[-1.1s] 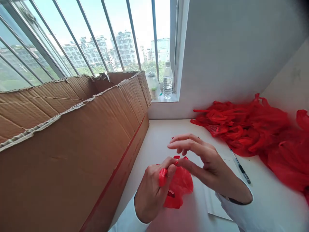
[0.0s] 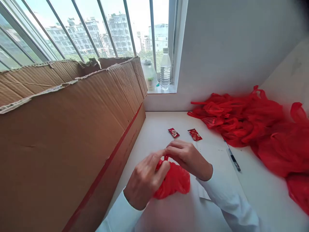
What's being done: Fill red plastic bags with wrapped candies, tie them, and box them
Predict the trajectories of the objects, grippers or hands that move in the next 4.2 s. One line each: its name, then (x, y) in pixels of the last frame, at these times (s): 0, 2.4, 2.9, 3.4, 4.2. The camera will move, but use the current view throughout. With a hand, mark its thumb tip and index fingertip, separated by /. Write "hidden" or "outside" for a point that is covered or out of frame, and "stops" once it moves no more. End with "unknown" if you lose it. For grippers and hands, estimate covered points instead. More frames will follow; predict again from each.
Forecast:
red plastic bag of candies: (299, 190) (299, 190) (291, 189) (285, 188) (165, 167)
right hand: (169, 155)/(161, 159) (199, 77)/(193, 76) unknown

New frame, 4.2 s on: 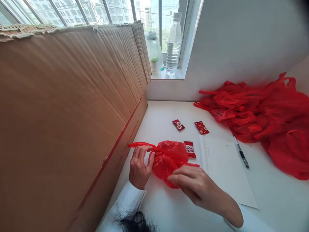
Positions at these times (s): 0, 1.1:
red plastic bag of candies: (169, 161) (172, 178)
left hand: (152, 153)/(153, 151) (168, 170)/(171, 163)
right hand: (181, 181)/(167, 180) (179, 169)/(171, 154)

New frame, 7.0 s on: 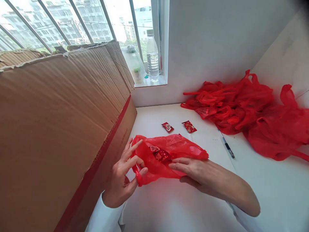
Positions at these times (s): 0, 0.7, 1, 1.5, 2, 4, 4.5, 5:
red plastic bag of candies: (165, 158) (161, 143) (159, 138) (160, 142) (155, 139) (158, 143) stops
red candy packet with white label: hidden hidden (187, 148) (181, 142) (179, 139) (173, 123) stops
left hand: (142, 167)/(142, 171) (128, 127)/(123, 108) (126, 131)/(121, 120) (142, 145)/(145, 143) (144, 138)/(148, 123) (140, 156)/(150, 128) (144, 144)/(150, 123) (147, 141)/(153, 126)

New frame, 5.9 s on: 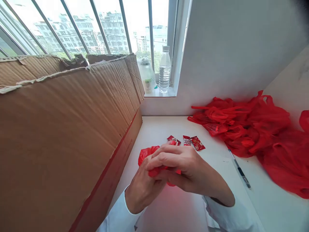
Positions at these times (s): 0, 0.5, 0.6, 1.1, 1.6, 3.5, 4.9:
red plastic bag of candies: (157, 162) (164, 167) (165, 167) (164, 169) (165, 175) hidden hidden
left hand: (169, 166)/(174, 154) (157, 142)/(155, 160) (161, 144)/(160, 155) (151, 142)/(154, 148) (164, 163)/(158, 167) unknown
right hand: (162, 172)/(149, 175) (170, 138)/(168, 141) (167, 142)/(165, 145) (172, 131)/(174, 139) (174, 144)/(168, 145) unknown

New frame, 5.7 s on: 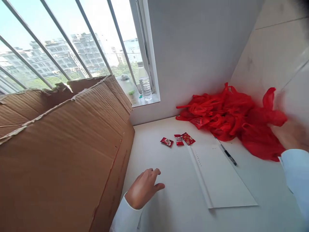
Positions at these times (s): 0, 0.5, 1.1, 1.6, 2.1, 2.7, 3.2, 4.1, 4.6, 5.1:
red plastic bag of candies: (262, 126) (214, 134) (181, 172) (177, 176) (170, 177) (165, 173) (161, 166) (172, 175) (170, 178) (156, 174)
left hand: (161, 184)/(160, 179) (147, 174)/(148, 171) (172, 170)/(178, 164) (159, 169)/(156, 173) (174, 170)/(172, 169) (158, 169)/(158, 158) (147, 153)/(145, 154) (153, 173)/(151, 164) (135, 192)/(148, 165) (138, 179)/(145, 161)
right hand: (265, 121)/(283, 121) (221, 125)/(217, 119) (190, 171)/(186, 165) (190, 165)/(196, 167) (177, 161)/(181, 163) (194, 167)/(185, 154) (183, 148)/(185, 145) (212, 160)/(205, 140) (185, 187)/(173, 164) unknown

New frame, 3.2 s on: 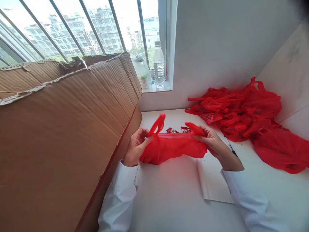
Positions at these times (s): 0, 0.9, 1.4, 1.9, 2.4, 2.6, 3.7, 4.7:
red plastic bag of candies: (171, 147) (185, 156) (175, 161) (164, 154) (162, 153) (165, 154) (159, 158) (169, 159)
left hand: (154, 136)/(151, 137) (159, 154)/(158, 146) (140, 168)/(154, 147) (145, 156)/(152, 142) (148, 152)/(149, 137) (152, 156)/(154, 141) (135, 173)/(153, 148) (140, 181)/(162, 156)
right hand: (191, 137)/(193, 135) (225, 151)/(223, 130) (185, 173)/(176, 152) unknown

